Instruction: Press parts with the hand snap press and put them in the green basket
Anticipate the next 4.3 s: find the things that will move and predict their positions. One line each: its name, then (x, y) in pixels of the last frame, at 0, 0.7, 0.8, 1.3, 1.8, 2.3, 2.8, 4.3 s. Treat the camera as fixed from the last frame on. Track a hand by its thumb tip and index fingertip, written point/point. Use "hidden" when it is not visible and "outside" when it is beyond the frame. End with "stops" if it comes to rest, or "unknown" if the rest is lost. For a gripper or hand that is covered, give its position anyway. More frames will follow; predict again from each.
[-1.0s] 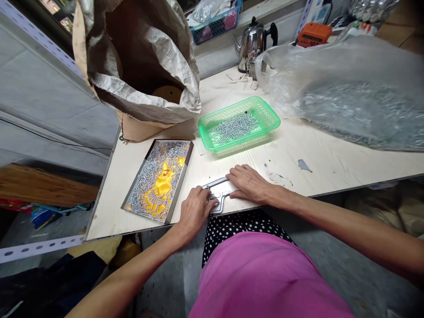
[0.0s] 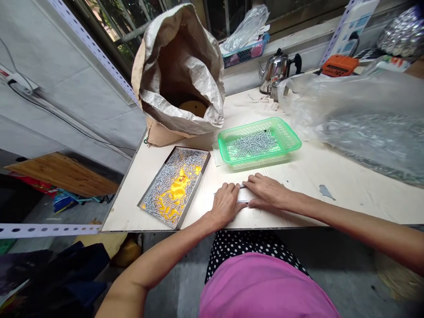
silver hand snap press: (242, 195) (221, 206) (221, 205) (219, 204) (224, 205) (228, 205) (228, 202) (225, 207)
left hand: (247, 204)/(242, 191) (266, 233)/(257, 210) (267, 234)/(257, 212) (258, 231)/(255, 211) (183, 184)/(182, 190) (183, 185)/(186, 187) (213, 203)/(214, 205) (210, 211)/(211, 209)
right hand: (248, 202)/(247, 190) (225, 204)/(224, 204) (221, 211)/(223, 211) (210, 183)/(206, 184) (241, 182)/(234, 173) (243, 211)/(236, 203) (242, 209)/(238, 201) (249, 217)/(242, 207)

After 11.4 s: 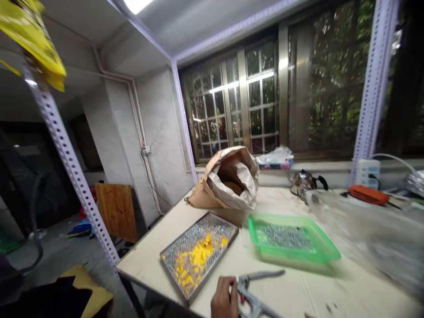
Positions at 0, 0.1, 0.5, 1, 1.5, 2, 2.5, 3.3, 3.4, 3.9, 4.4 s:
silver hand snap press: (252, 298) (252, 298) (252, 298) (258, 302) (260, 301) (260, 300) (263, 307) (261, 307) (261, 308) (265, 307) (283, 309)
small metal part: hidden hidden (239, 283) (245, 295) (250, 304) (251, 305) (252, 315) (252, 316) (251, 316) hidden hidden

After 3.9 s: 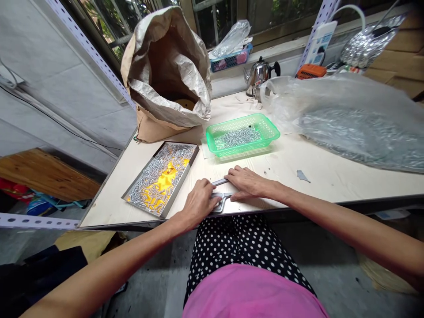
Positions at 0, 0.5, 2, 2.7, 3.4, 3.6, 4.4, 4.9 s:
silver hand snap press: (221, 193) (234, 189) (218, 196) (224, 185) (222, 186) (222, 186) (211, 184) (211, 184)
small metal part: hidden hidden (213, 204) (201, 114) hidden hidden hidden hidden
small metal part: hidden hidden hidden hidden hidden hidden (165, 172) (151, 173)
left hand: (219, 197)/(216, 189) (233, 200)/(232, 179) (212, 203)/(206, 207) (196, 121)/(196, 118) (176, 169)/(174, 174) (172, 172)/(172, 176) (165, 176)/(166, 178) (155, 173)/(153, 177)
right hand: (231, 199)/(228, 183) (242, 200)/(238, 180) (228, 198)/(222, 194) (236, 189)/(229, 184) (238, 190)/(228, 184) (237, 191)/(228, 185) (189, 179)/(188, 170) (152, 169)/(155, 177)

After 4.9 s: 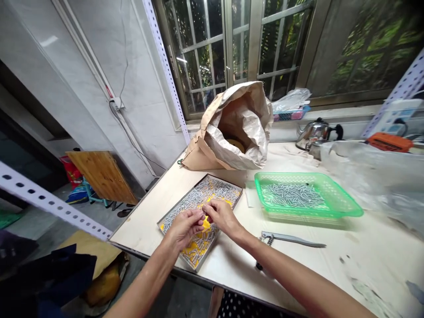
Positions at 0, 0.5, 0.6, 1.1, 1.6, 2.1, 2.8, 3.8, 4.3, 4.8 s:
silver hand snap press: (268, 242) (272, 248) (276, 250) (278, 251) (274, 257) (272, 256) (274, 263) (278, 268) (284, 273) (296, 266)
small metal part: (202, 209) hidden hidden hidden (263, 260) (265, 268) (268, 277) (273, 281) hidden hidden
left hand: (208, 211)/(202, 214) (228, 255)/(232, 260) (233, 261)/(239, 266) (237, 261)/(242, 263) (270, 261)/(260, 264) (273, 269)/(264, 273) (276, 282)/(267, 283) (290, 291)/(269, 287) (276, 273)/(268, 270) (299, 281)/(292, 257)
right hand: (203, 205)/(204, 215) (269, 252)/(261, 246) (290, 270)/(280, 259) (305, 270)/(299, 273) (298, 269)/(296, 274) (297, 271)/(294, 274) (302, 276)/(298, 282) (305, 270)/(302, 252) (313, 297)/(309, 267) (311, 282)/(310, 265)

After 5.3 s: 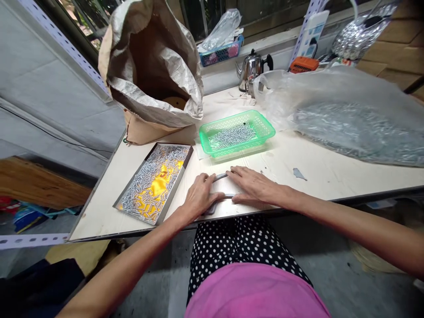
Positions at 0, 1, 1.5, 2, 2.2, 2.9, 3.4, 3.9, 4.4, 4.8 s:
left hand: (221, 193)/(214, 181) (198, 202)/(196, 206) (193, 202)/(196, 203) (161, 134)/(163, 129) (147, 169)/(151, 171) (162, 180)/(167, 182) (161, 180)/(164, 184) (157, 179)/(162, 180) (213, 197)/(210, 199) (215, 198)/(208, 206)
right hand: (233, 197)/(226, 176) (233, 191)/(230, 192) (233, 189)/(231, 191) (232, 193)/(228, 191) (232, 193)/(228, 190) (230, 197)/(228, 191) (229, 196)/(227, 192) (229, 195)/(226, 191) (230, 192)/(229, 188) (231, 191)/(230, 188)

